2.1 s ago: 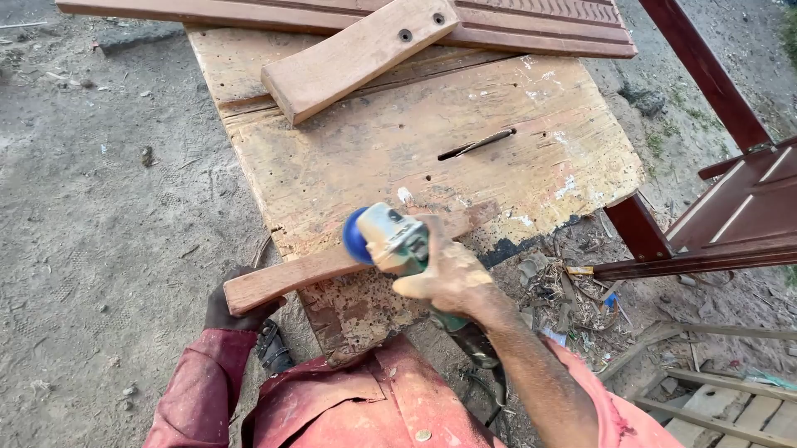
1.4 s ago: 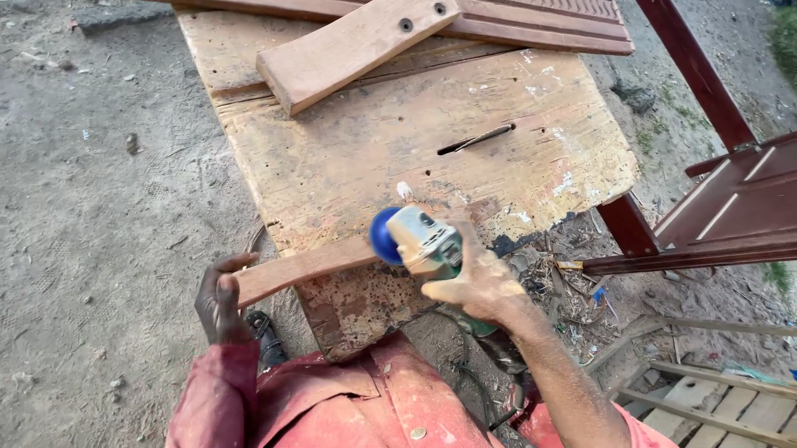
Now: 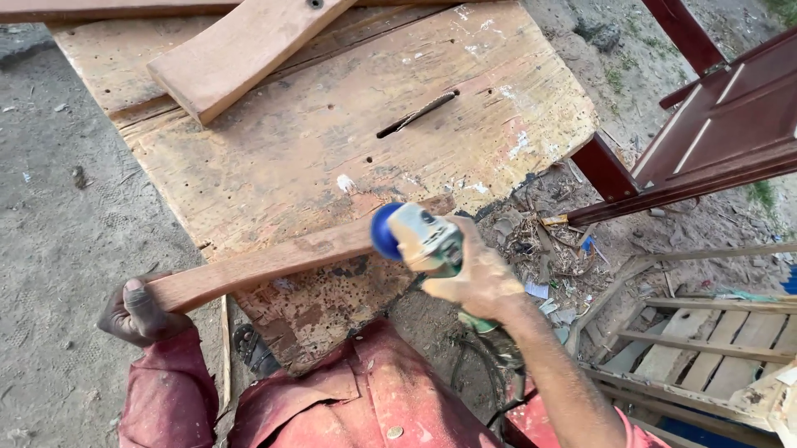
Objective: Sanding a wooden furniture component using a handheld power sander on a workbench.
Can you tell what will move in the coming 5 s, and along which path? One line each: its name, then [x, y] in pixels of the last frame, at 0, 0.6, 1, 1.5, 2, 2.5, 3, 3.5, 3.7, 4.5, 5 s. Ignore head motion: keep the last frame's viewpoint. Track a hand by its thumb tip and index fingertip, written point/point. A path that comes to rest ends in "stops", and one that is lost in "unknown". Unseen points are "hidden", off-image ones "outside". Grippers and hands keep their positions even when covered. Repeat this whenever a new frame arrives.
green power sander with blue disc: [437, 253] [452, 234] [446, 230] [470, 223] [494, 234] [452, 264] [413, 269] [479, 240] [422, 255] [354, 246] [430, 231]
left hand: [128, 281]/[169, 280] [135, 272]/[173, 267] [139, 271]/[171, 272] [138, 265]/[174, 259] [134, 261]/[171, 257] [131, 258]/[169, 256] [132, 257]/[169, 254] [131, 255]/[167, 255] [130, 253]/[168, 253] [127, 247]/[169, 247] [133, 245]/[165, 251]
right hand: [429, 290]/[442, 224] [445, 271]/[452, 196] [440, 266]/[455, 201] [460, 255]/[482, 196] [482, 264]/[513, 208] [442, 301]/[458, 234] [406, 306]/[423, 240] [465, 273]/[494, 217] [420, 287]/[431, 228] [361, 286]/[370, 211] [417, 267]/[447, 206]

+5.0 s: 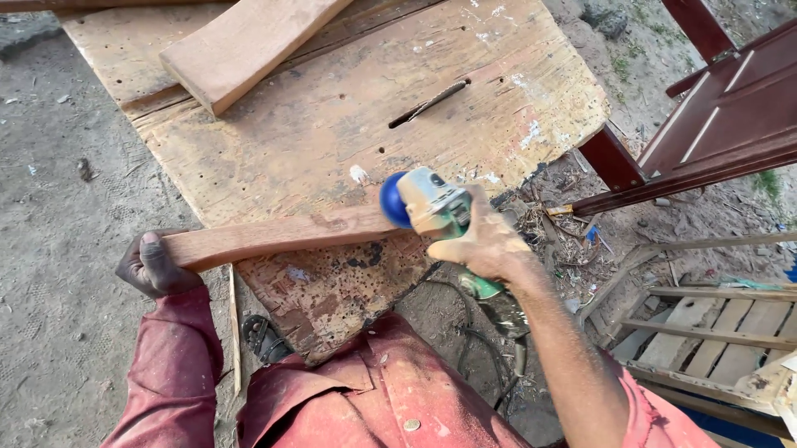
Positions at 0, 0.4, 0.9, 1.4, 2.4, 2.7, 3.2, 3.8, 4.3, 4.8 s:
green power sander with blue disc: [446, 218] [373, 237] [341, 234] [336, 240] [438, 231] [505, 220] [489, 236] [433, 231] [441, 231] [456, 231]
left hand: [150, 233]/[181, 240] [153, 231]/[180, 231] [149, 230]/[178, 231] [149, 237]/[143, 238] [133, 227]/[178, 221] [139, 221]/[181, 220] [136, 220]/[181, 218] [143, 217]/[183, 216] [150, 218]/[185, 219] [153, 221]/[169, 217]
right hand: [434, 254]/[462, 193] [370, 276]/[385, 212] [332, 272]/[347, 204] [338, 282]/[356, 212] [432, 264]/[454, 212] [492, 250]/[531, 196] [477, 270]/[499, 210] [428, 269]/[444, 204] [432, 270]/[454, 200] [439, 268]/[469, 199]

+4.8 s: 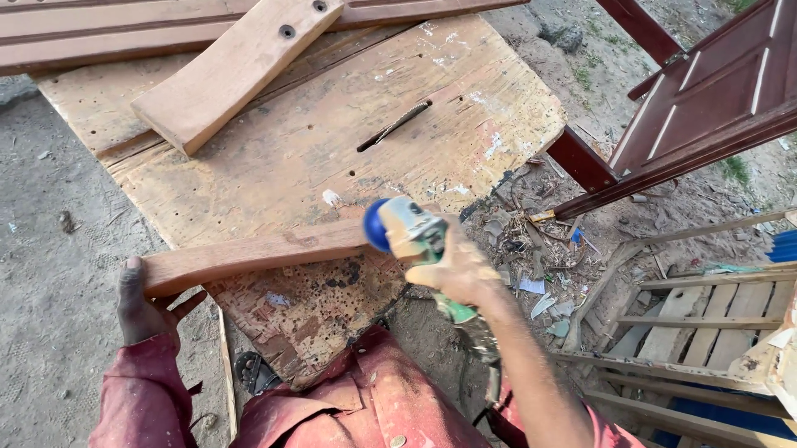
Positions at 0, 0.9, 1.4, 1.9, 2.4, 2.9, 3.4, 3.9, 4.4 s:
green power sander with blue disc: [422, 244] [372, 299] [385, 300] [405, 295] [532, 328] [410, 314] [440, 301] [449, 323] [448, 314]
curved wooden piece with two holes: [295, 246] [291, 281] [293, 282] [295, 280] [298, 252] [301, 312] stops
left hand: [134, 266]/[151, 260] [148, 332]/[154, 299] [147, 333]/[153, 300] [138, 326]/[152, 298] [137, 275]/[154, 277] [176, 304]/[181, 340] [188, 312]/[181, 356] [184, 308]/[169, 354] [185, 311]/[183, 339]
right hand: [409, 279]/[432, 213] [364, 338]/[379, 267] [374, 344]/[401, 265] [395, 337]/[415, 264] [500, 329]/[532, 308] [401, 356]/[415, 285] [431, 329]/[448, 277] [440, 356]/[454, 298] [439, 349]/[452, 288]

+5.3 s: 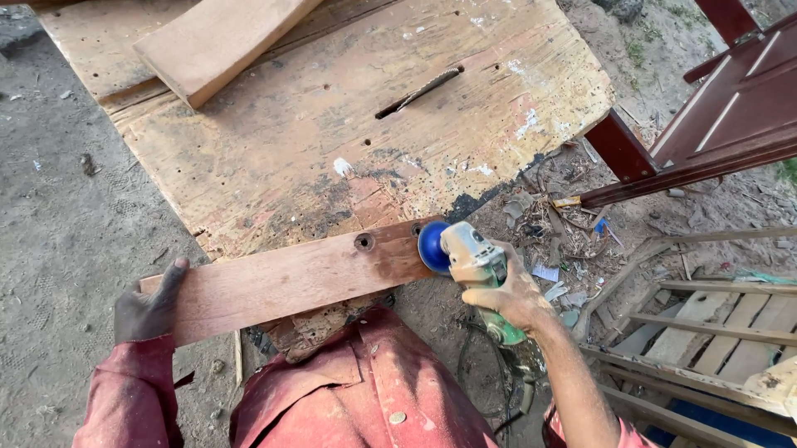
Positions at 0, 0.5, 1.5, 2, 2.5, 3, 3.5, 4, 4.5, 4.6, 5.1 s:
green power sander with blue disc: [479, 271] [488, 272] [482, 300] [444, 311] [412, 313] [454, 286] [444, 264] [416, 251] [409, 251] [412, 258] [414, 266]
left hand: [183, 262]/[172, 289] [186, 261]/[175, 290] [185, 266]/[171, 293] [180, 267]/[170, 288] [180, 264]/[172, 288] [183, 263]/[172, 286] [185, 263]/[175, 276] [184, 261]/[172, 274] [192, 258]/[184, 270] [193, 258]/[182, 269] [183, 259]/[174, 273]
right hand: [468, 297]/[486, 246] [476, 299]/[496, 253] [466, 325]/[495, 277] [434, 345]/[452, 282] [412, 345]/[417, 282] [445, 318]/[458, 261] [434, 298]/[451, 239] [410, 285]/[421, 223] [400, 286]/[414, 228] [400, 290]/[413, 231] [413, 304]/[419, 240]

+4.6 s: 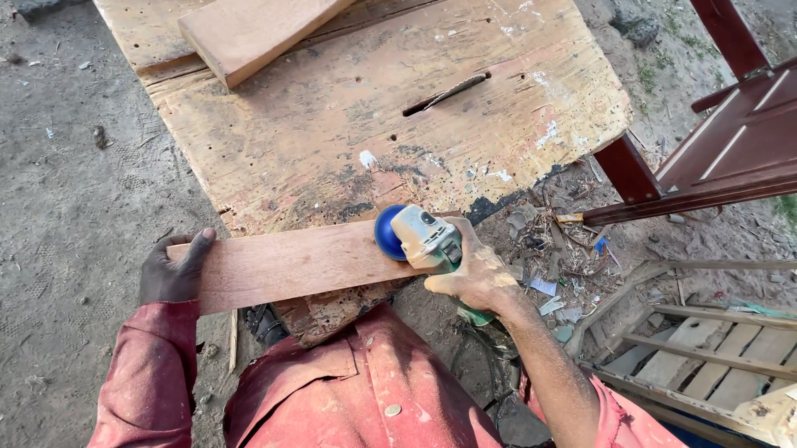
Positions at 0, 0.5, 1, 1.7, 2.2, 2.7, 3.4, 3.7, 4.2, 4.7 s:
green power sander with blue disc: [437, 251] [437, 260] [454, 257] [505, 276] [501, 247] [476, 299] [479, 300] [415, 304] [463, 293] [450, 298]
right hand: [424, 282]/[438, 226] [435, 296]/[443, 236] [442, 288]/[461, 231] [489, 298]/[522, 256] [490, 270]/[514, 228] [461, 326]/[489, 276] [465, 326]/[490, 279] [411, 341]/[426, 271] [448, 323]/[473, 273] [435, 332]/[462, 268]

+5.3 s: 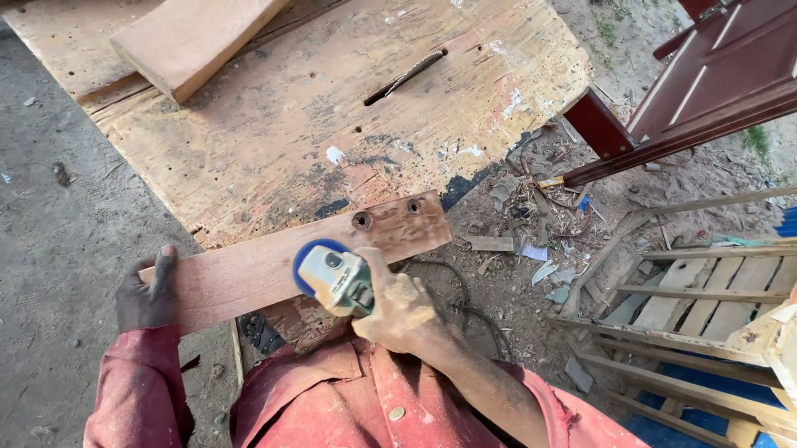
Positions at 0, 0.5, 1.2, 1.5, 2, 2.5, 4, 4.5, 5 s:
green power sander with blue disc: [351, 291] [412, 264] [413, 235] [379, 237] [385, 252] [418, 260] [386, 244] [468, 219] [463, 214]
right hand: [364, 321]/[360, 254] [405, 301]/[418, 238] [410, 270]/[421, 197] [385, 274]/[384, 211] [380, 278]/[391, 220] [408, 297]/[419, 238] [383, 279]/[389, 216] [460, 242]/[495, 192] [453, 241]/[485, 185]

